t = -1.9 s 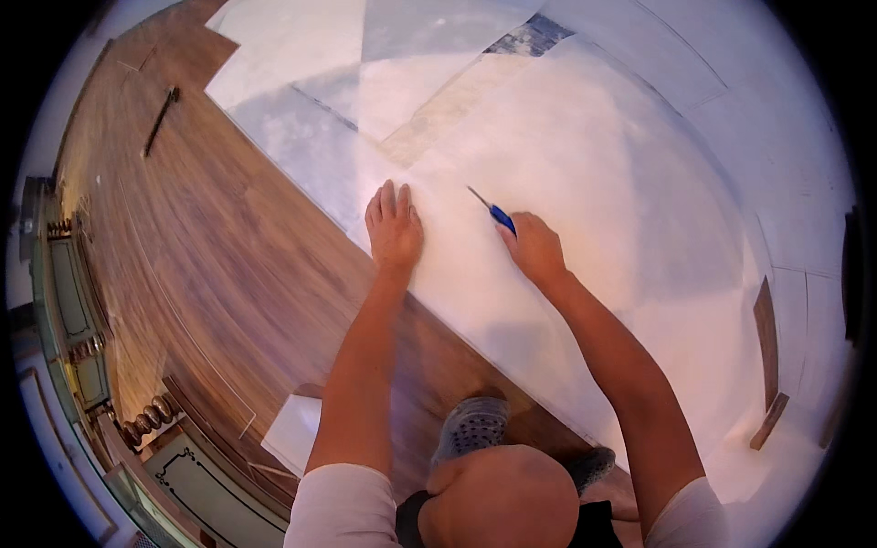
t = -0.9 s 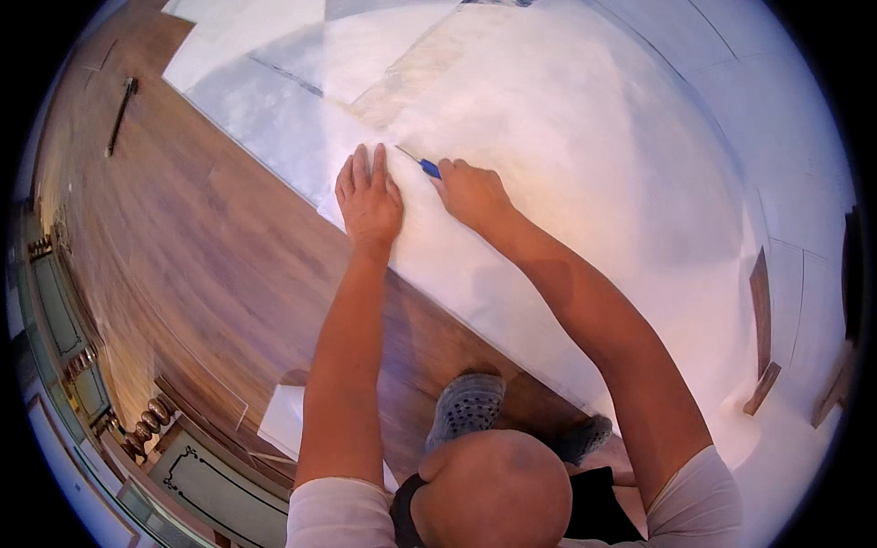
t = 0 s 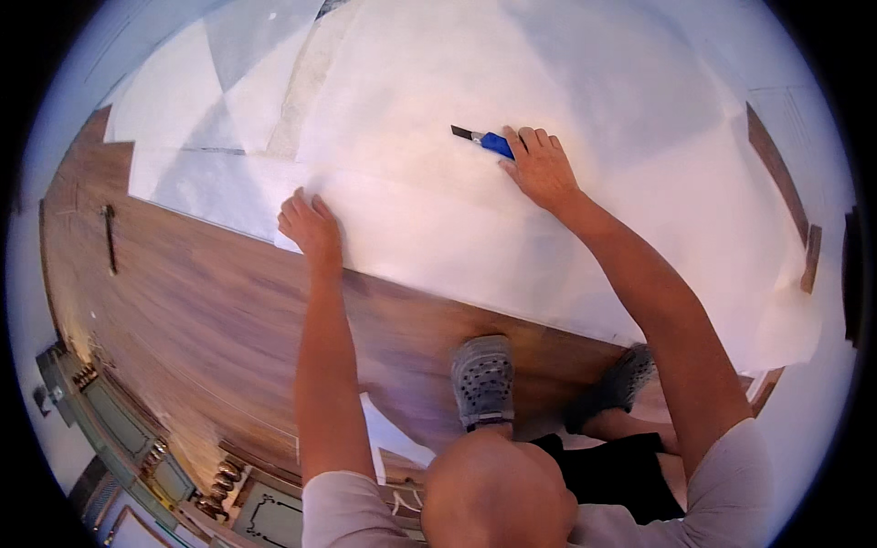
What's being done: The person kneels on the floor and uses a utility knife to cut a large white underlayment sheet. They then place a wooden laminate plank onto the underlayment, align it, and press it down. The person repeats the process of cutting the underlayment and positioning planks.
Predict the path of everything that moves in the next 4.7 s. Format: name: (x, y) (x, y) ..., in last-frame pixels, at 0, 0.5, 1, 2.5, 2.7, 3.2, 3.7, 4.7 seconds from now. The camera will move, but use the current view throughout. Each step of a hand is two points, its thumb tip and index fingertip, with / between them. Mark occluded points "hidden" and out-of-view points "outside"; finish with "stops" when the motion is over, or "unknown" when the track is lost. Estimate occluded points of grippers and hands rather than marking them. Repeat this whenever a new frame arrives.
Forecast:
long white underlayment strip: (445, 253) (451, 259) (531, 284) (676, 348) (700, 353) (673, 344) (726, 373) (729, 373)
left hand: (316, 198)/(301, 186) (487, 283)/(492, 268) (442, 191)/(445, 155) (555, 246)/(577, 230) (594, 261)/(620, 249) (635, 273)/(658, 258) (650, 275)/(664, 262) (716, 284)/(723, 282)
right hand: (505, 162)/(511, 130) (482, 197)/(498, 165) (567, 259)/(571, 251) (706, 348)/(721, 331) (661, 311)/(677, 297) (689, 340)/(692, 332) (704, 329)/(718, 323) (750, 356)/(758, 355)

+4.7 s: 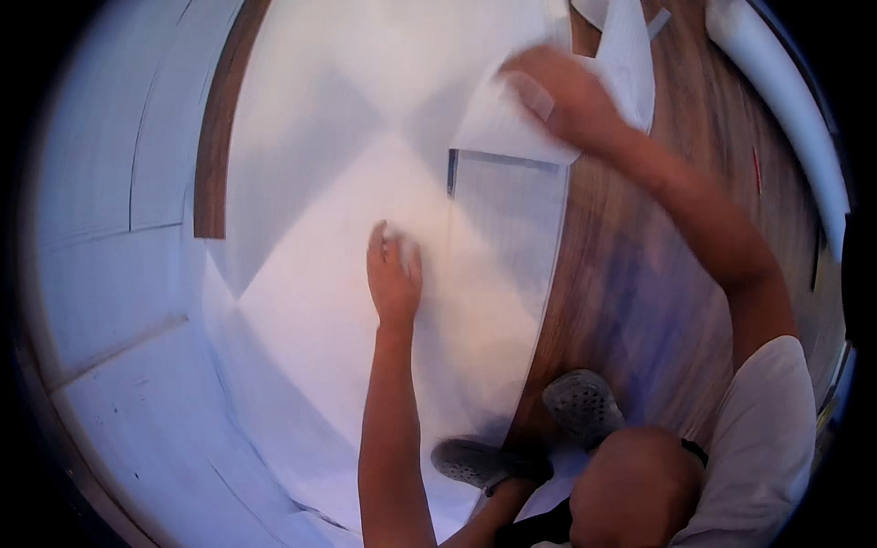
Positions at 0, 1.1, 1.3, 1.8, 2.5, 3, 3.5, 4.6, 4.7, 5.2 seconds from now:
long white underlayment strip: (575, 96) (615, 50) (621, 46) (641, 72) outside outside (727, 13) (737, 123) (708, 86) (682, 39)
left hand: (416, 252)/(407, 237) (460, 180)/(463, 149) (459, 181)/(462, 151) (449, 69)/(438, 42) (452, 24)/(445, 5) (498, 5)/outside (495, 13)/outside (483, 11)/outside (481, 11)/outside (489, 13)/outside
right hand: (519, 89)/(507, 64) (524, 58)/(519, 34) (523, 57)/(520, 40) (531, 63)/(532, 54) outside outside unknown

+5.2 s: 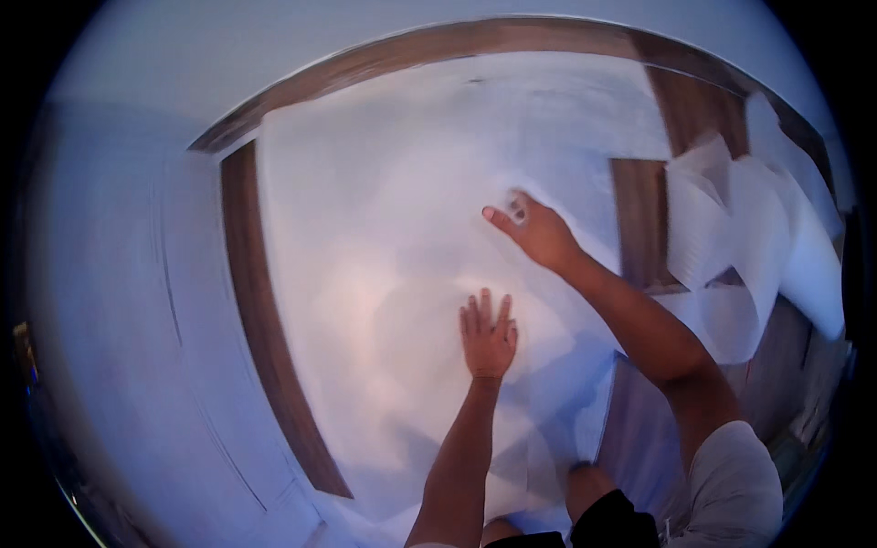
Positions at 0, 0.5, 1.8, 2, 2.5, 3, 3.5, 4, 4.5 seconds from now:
long white underlayment strip: (699, 267) (682, 267) (691, 279) (691, 279) (691, 279) (700, 260) (699, 305) (683, 303) (685, 326)
left hand: (513, 321)/(510, 296) (505, 321)/(503, 295) (453, 118)/(452, 99) (462, 100)/(461, 83) (465, 105)/(469, 79) (464, 105)/(471, 78) (463, 99)/(469, 76) (474, 173)/(477, 154) (479, 179)/(480, 156)
right hand: (494, 223)/(521, 197) (429, 214)/(416, 188) (526, 225)/(525, 191) (528, 230)/(528, 197) (476, 76)/(500, 71) (499, 111)/(499, 108) (545, 254)/(542, 247) (542, 242)/(543, 239) (664, 508)/(664, 504)

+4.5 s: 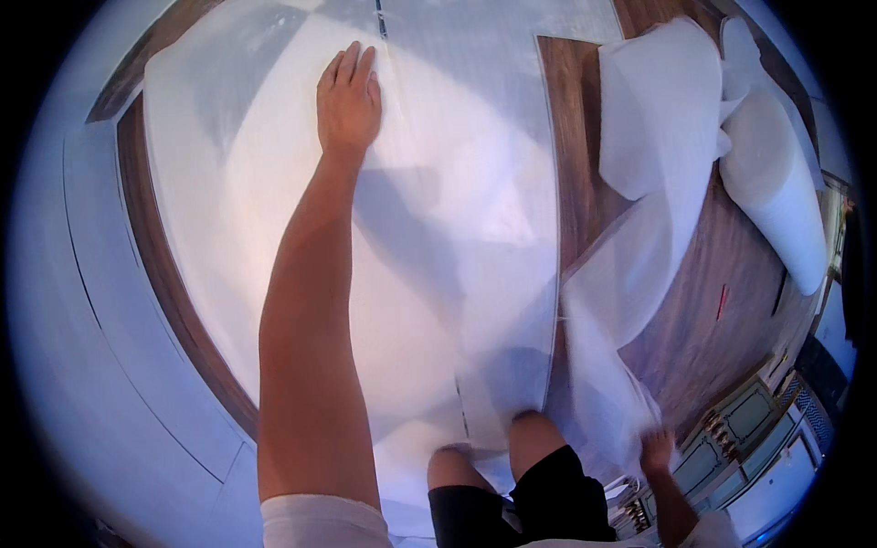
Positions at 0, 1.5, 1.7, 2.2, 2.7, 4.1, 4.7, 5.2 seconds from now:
long white underlayment strip: (644, 247) (500, 433) (481, 485) (496, 539) outside (509, 520) (491, 515) (487, 493)
narrow white underlayment offcut: hidden (602, 404) (585, 406) (479, 476) (430, 541) (428, 525) (419, 507) (454, 516)
left hand: (373, 76)/(372, 50) outside/(437, 546) outside outside outside (487, 519)/(482, 528) (494, 523)/(490, 520) (497, 514)/(497, 507)
right hand: (642, 448)/(642, 444) (622, 421)/(620, 411) (600, 408)/(594, 400) (447, 476)/(452, 462) (402, 534)/(400, 529) (426, 514)/(415, 514) (403, 504)/(395, 497) (433, 515)/(427, 509)

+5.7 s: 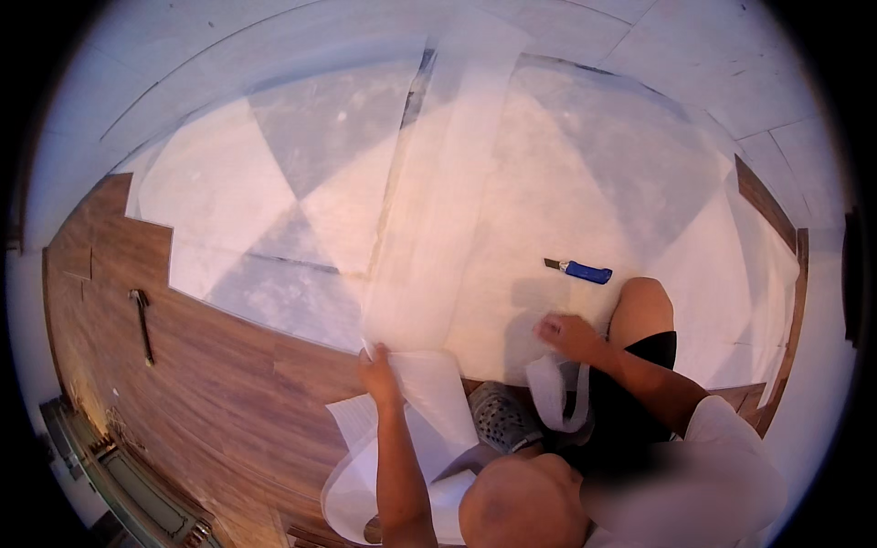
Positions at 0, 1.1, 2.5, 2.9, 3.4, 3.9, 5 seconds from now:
blue utility knife: (581, 271) (466, 260) (424, 280) (409, 273) (409, 274) (462, 289) (435, 218)
long white underlayment strip: (415, 336) (419, 346) (408, 383) (408, 383) (408, 383) (408, 383) (410, 428)
narrow white underlayment offcut: (551, 390) (518, 391) stops
left hand: (380, 344)/(383, 343) (411, 329)/(394, 308) (387, 308)/(370, 289) (384, 292)/(380, 251) (383, 291)/(386, 256) (382, 292)/(383, 255) (370, 386)/(359, 365)
right hand: (541, 330)/(548, 330) (464, 270)/(469, 257) (425, 286)/(435, 278) (411, 287)/(420, 278) (412, 286)/(420, 278) (465, 300)/(472, 291) (444, 233)/(434, 207)

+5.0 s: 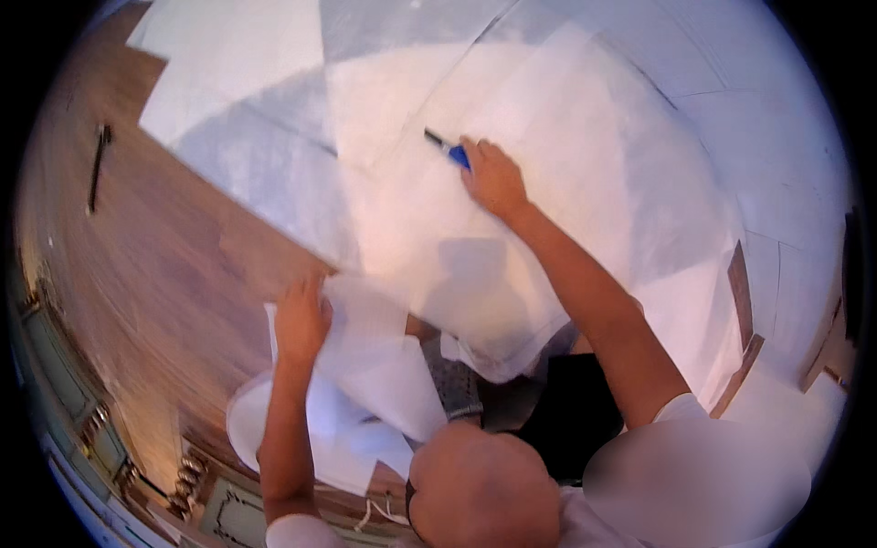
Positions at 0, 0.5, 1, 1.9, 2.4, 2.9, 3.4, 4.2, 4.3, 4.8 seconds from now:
blue utility knife: (456, 153) (456, 157) (509, 70) (464, 7) (466, 12) outside outside (530, 11) (548, 21) (523, 14)
long white underlayment strip: (363, 363) (361, 402) (357, 347) stops
left hand: (325, 303)/(321, 276) (363, 335)/(363, 319) (437, 135)/(437, 98) (435, 159)/(429, 124) outside outside outside outside outside outside
right hand: (464, 171)/(465, 141) (465, 171)/(467, 147) (516, 85)/(524, 69) (474, 17)/(484, 3) (475, 20)/(485, 7) outside outside (532, 18)/(545, 20) (552, 30)/(565, 32) (518, 4)/outside

